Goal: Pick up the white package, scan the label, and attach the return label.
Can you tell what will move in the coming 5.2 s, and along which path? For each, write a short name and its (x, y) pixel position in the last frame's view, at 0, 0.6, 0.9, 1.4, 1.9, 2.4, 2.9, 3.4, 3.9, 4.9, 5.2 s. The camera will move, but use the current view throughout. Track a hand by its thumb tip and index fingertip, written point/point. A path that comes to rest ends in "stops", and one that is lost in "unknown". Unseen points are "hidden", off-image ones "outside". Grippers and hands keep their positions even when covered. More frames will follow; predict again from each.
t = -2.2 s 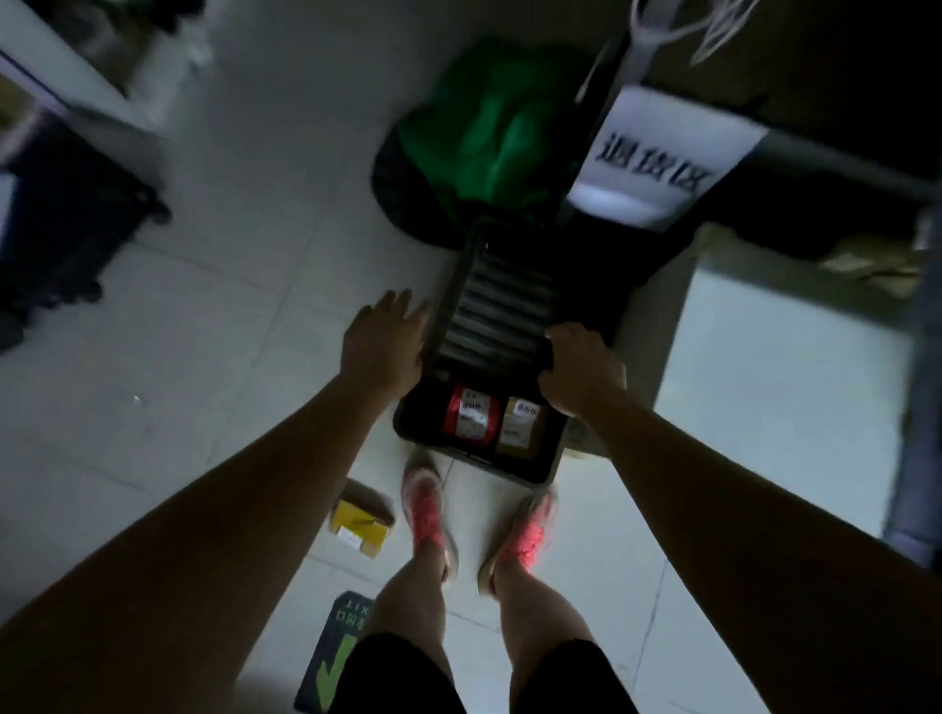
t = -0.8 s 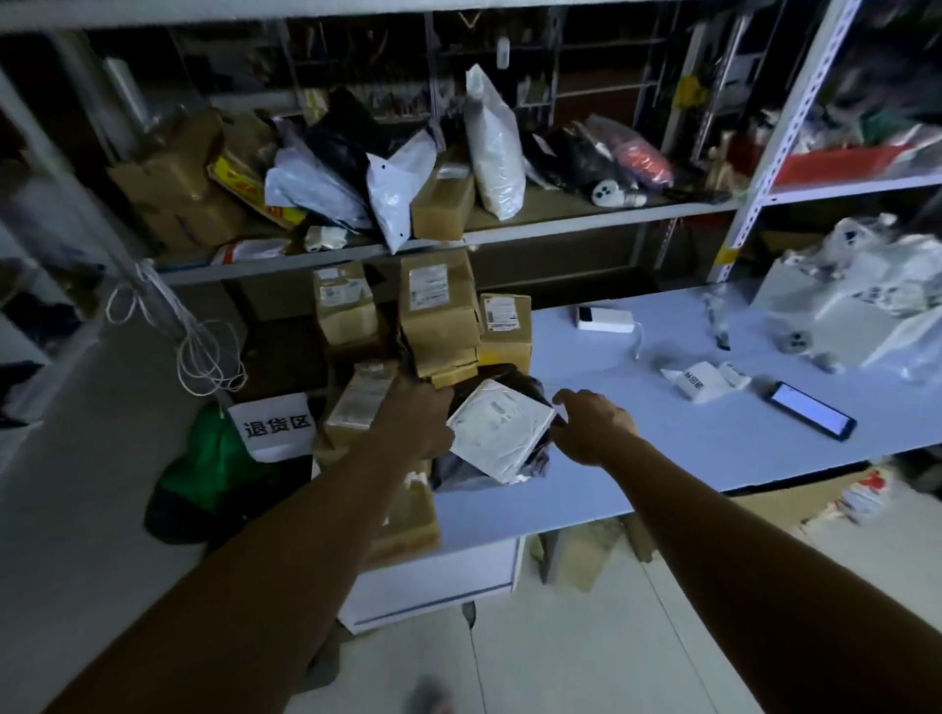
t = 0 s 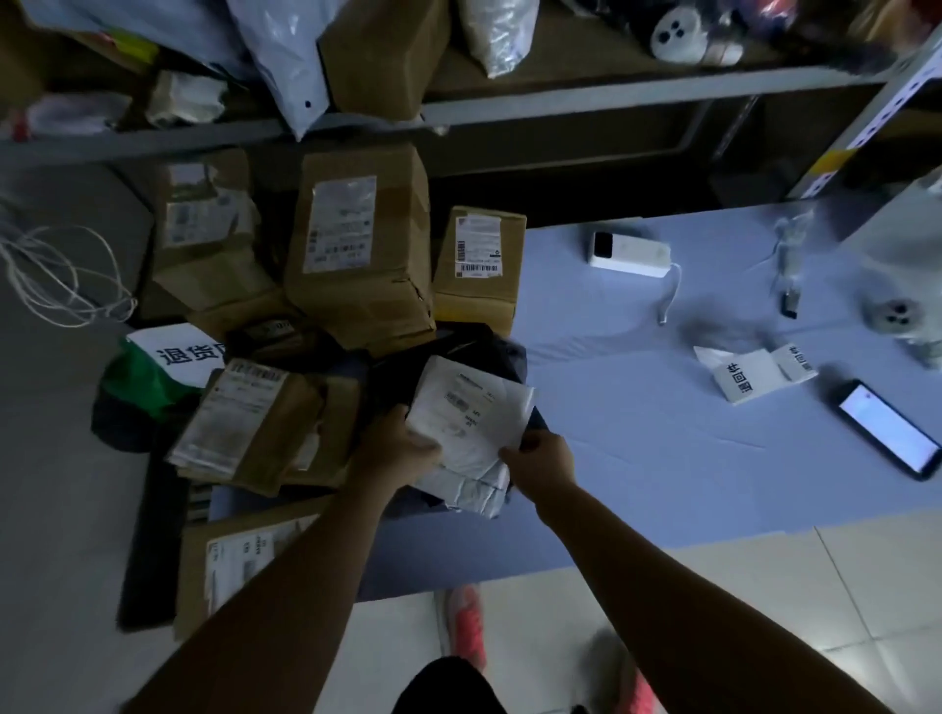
white padded mailer: (468, 433) (654, 455) (703, 462) (699, 459) (726, 469) (744, 465) (755, 464) (762, 464) (726, 466) stops
handheld phone scanner: (888, 428) (888, 428) (888, 428) (888, 428) (876, 426) (854, 444) (862, 441) (882, 423) (883, 432) (895, 441) (895, 441)
strip of return labels: (757, 369) (757, 369) (757, 369) (757, 369) (757, 369) (757, 369) (757, 369) (757, 369) (757, 369) (763, 364) (777, 353)
white return label sticker: (739, 380) (739, 380) (739, 380) (739, 380) (739, 380) (739, 380) (739, 380) (739, 380) (739, 380) (750, 367) (767, 368)
left hand: (441, 451)/(417, 425) (630, 493)/(600, 463) (683, 489)/(653, 478) (704, 482)/(644, 478) (733, 499)/(681, 488) (736, 496)/(685, 466) (734, 489)/(693, 454) (741, 485)/(701, 449) (696, 495)/(659, 476) (782, 382)/(773, 364) (800, 376)/(779, 362)
right hand: (510, 461)/(514, 465) (704, 460)/(701, 435) (755, 471)/(750, 471) (842, 424)/(854, 382) (847, 429)/(858, 392) (835, 461)/(806, 411) (853, 479)/(808, 410) (860, 460)/(822, 390) (865, 459)/(834, 397) (814, 370)/(799, 358) (815, 367)/(830, 373)

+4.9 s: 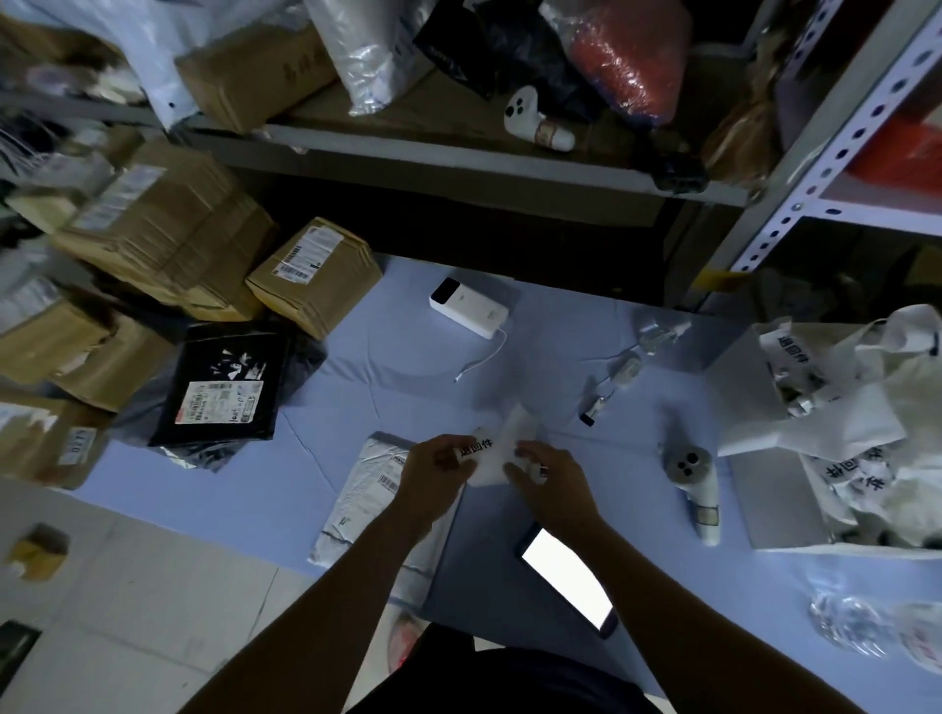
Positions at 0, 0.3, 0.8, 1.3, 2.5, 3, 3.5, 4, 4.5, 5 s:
white padded mailer: (380, 515) (380, 515) (380, 515) (380, 515) (380, 515) (380, 515) (380, 515) (372, 538) (222, 631) outside
strip of return labels: (503, 450) (507, 443) (512, 445) (506, 484) stops
white return label sticker: (474, 446) (472, 450) (464, 470) (432, 461) (381, 565) (385, 541) (394, 537) (388, 555) (262, 634) outside
left hand: (473, 468)/(474, 448) (478, 466)/(472, 446) (471, 473)/(471, 464) (423, 460)/(426, 466) (371, 557)/(366, 559) (377, 542)/(373, 537) (372, 536)/(382, 523) (354, 558)/(347, 532) (200, 671)/(191, 633) outside
right hand: (506, 469)/(516, 455) (497, 464)/(492, 473) (490, 474)/(484, 466) (494, 496)/(519, 475) (392, 565)/(402, 520) (397, 542)/(414, 506) (415, 541)/(419, 531) (409, 582)/(445, 538) (299, 632)/(312, 589) outside/(25, 706)

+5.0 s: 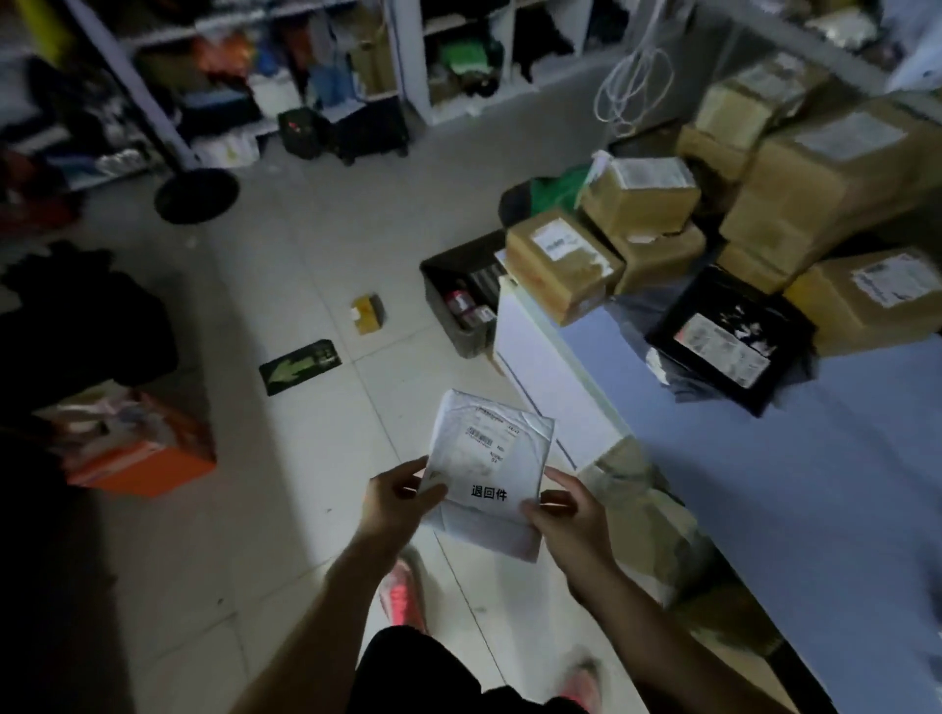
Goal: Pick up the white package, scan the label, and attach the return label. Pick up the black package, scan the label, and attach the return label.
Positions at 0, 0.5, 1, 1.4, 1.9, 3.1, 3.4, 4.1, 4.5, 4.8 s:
white padded mailer: (487, 471) (367, 301) (433, 198) (493, 213) (514, 289) (491, 269) (491, 269) hidden hidden hidden
white return label sticker: (489, 493) (377, 329) (431, 223) (487, 232) (509, 302) hidden hidden hidden hidden hidden
left hand: (446, 493)/(437, 461) (339, 322)/(338, 307) (404, 208)/(410, 202) (467, 214)/(477, 214) (490, 291)/(500, 288) (474, 75)/(492, 65) (462, 73)/(483, 62) (581, 278)/(603, 258) (662, 302)/(664, 291) (695, 326)/(690, 310)
right hand: (528, 508)/(540, 473) (405, 338)/(419, 323) (446, 236)/(456, 230) (492, 240)/(505, 247) (509, 307)/(523, 311) (516, 115)/(536, 108) (506, 124)/(533, 118) (636, 373)/(676, 347) (732, 394)/(766, 376) (767, 383)/(808, 375)

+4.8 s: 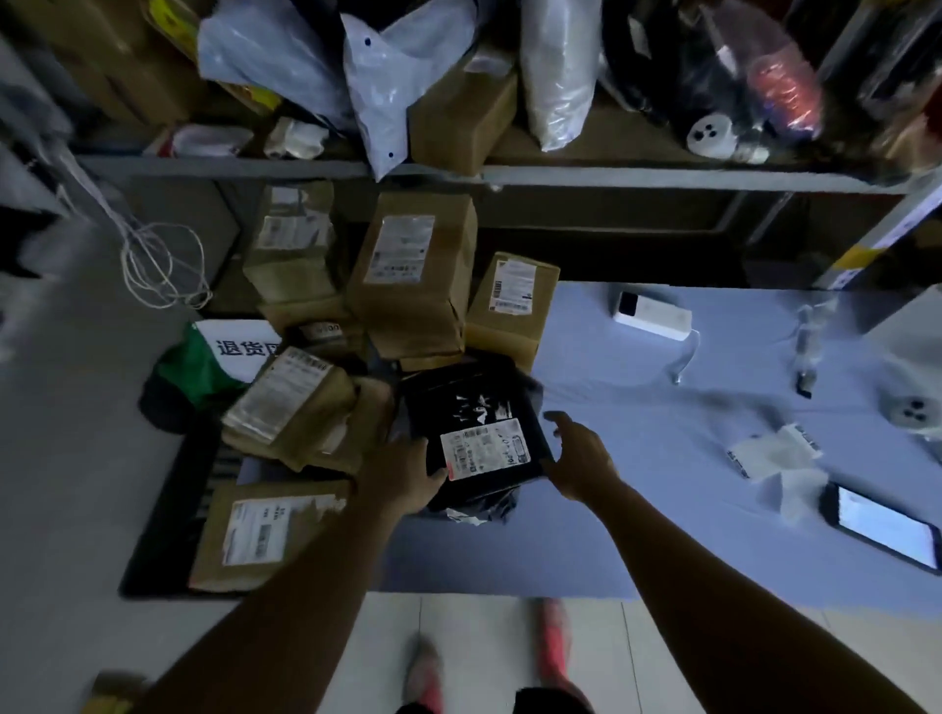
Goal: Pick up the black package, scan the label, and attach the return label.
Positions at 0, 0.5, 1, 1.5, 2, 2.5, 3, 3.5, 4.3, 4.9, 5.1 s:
black plastic mailer: (474, 433) (480, 429) (544, 450) (736, 518) (764, 514) (750, 492) (749, 482) (761, 483) (772, 479) (772, 472) (767, 468)
handheld phone scanner: (885, 527) (885, 527) (885, 527) (885, 527) (885, 527) (883, 530) (883, 526) (882, 518) (918, 500) outside outside
left hand: (450, 468)/(430, 450) (481, 478)/(443, 470) (544, 508)/(513, 475) (714, 570)/(696, 521) (757, 553)/(715, 516) (744, 526)/(694, 493) (738, 516)/(705, 482) (746, 516)/(727, 487) (741, 504)/(744, 491) (742, 492)/(748, 484) (741, 485)/(739, 476)
right hand: (539, 460)/(547, 418) (528, 440)/(524, 410) (615, 478)/(604, 439) (788, 547)/(792, 505) (860, 522)/(845, 488) (864, 523)/(848, 471) (871, 544)/(851, 484) (856, 532)/(846, 475) (873, 528)/(845, 452) (898, 529)/(863, 452) (900, 527)/(867, 449)

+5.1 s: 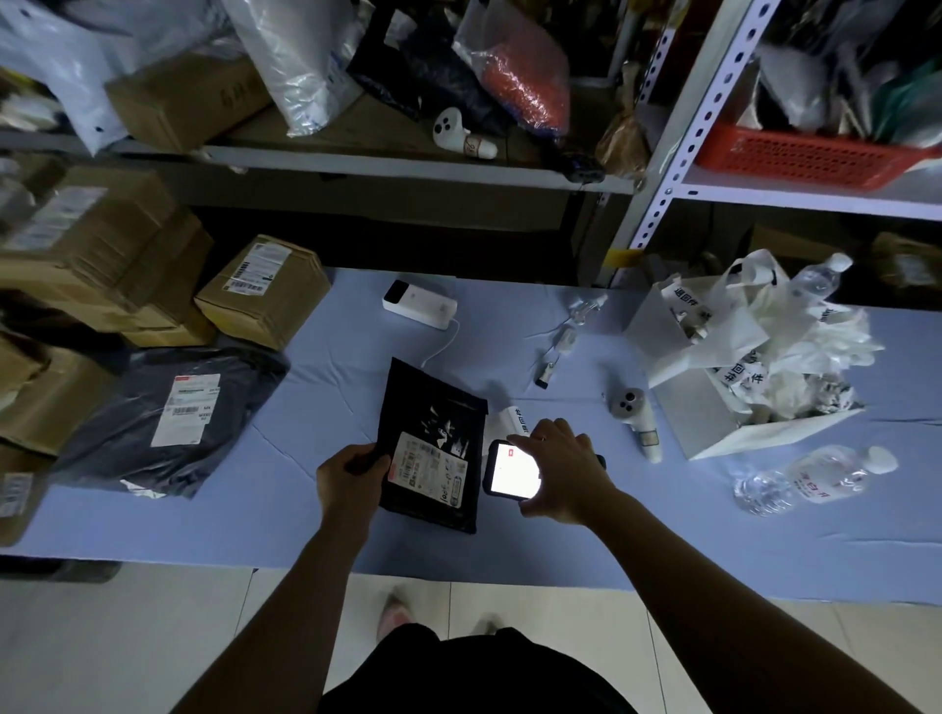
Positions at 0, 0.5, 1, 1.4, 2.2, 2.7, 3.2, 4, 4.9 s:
black plastic mailer: (430, 446) (430, 456) (414, 467) (376, 479) stops
handheld phone scanner: (539, 471) (569, 501) (577, 494) stops
strip of return labels: (508, 423) (508, 423) (508, 423) (481, 430) (471, 401) (499, 412) (485, 422) (507, 438) (507, 438)
white return label sticker: hidden hidden hidden hidden (464, 413) (458, 422) (448, 415) (377, 441) (358, 457)
left hand: (387, 460)/(385, 451) (381, 481)/(379, 466) (356, 498)/(354, 475) (323, 512)/(320, 496) (458, 396)/(441, 367) (468, 418)/(470, 415) (429, 405)/(435, 401) (344, 438)/(348, 415) (345, 460)/(343, 455)
right hand: (512, 501)/(509, 429) (542, 513)/(561, 455) (521, 466)/(541, 449) (471, 441)/(473, 425) (477, 398)/(497, 377) (474, 413)/(480, 394) (477, 429)/(476, 404) (392, 441)/(395, 419) (369, 456)/(371, 457)

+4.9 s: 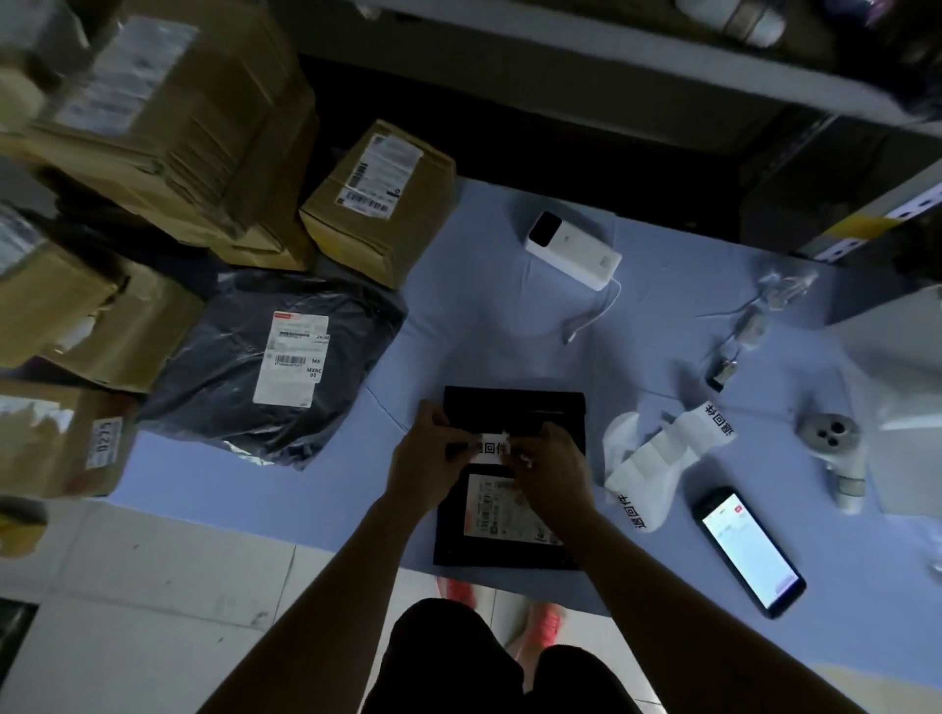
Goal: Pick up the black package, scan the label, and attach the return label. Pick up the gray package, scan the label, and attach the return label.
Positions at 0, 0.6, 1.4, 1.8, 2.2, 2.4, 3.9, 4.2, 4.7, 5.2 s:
black plastic mailer: (509, 478) (509, 514) outside outside outside outside (168, 367) stops
white return label sticker: (492, 448) (477, 484) outside outside outside outside (158, 353) stops
left hand: (478, 452)/(473, 443) (450, 535)/(446, 514) outside outside outside outside outside outside outside outside
right hand: (508, 452)/(506, 449) (538, 500)/(552, 464) outside outside outside outside outside/(12, 271) outside outside (92, 499)/(145, 445)

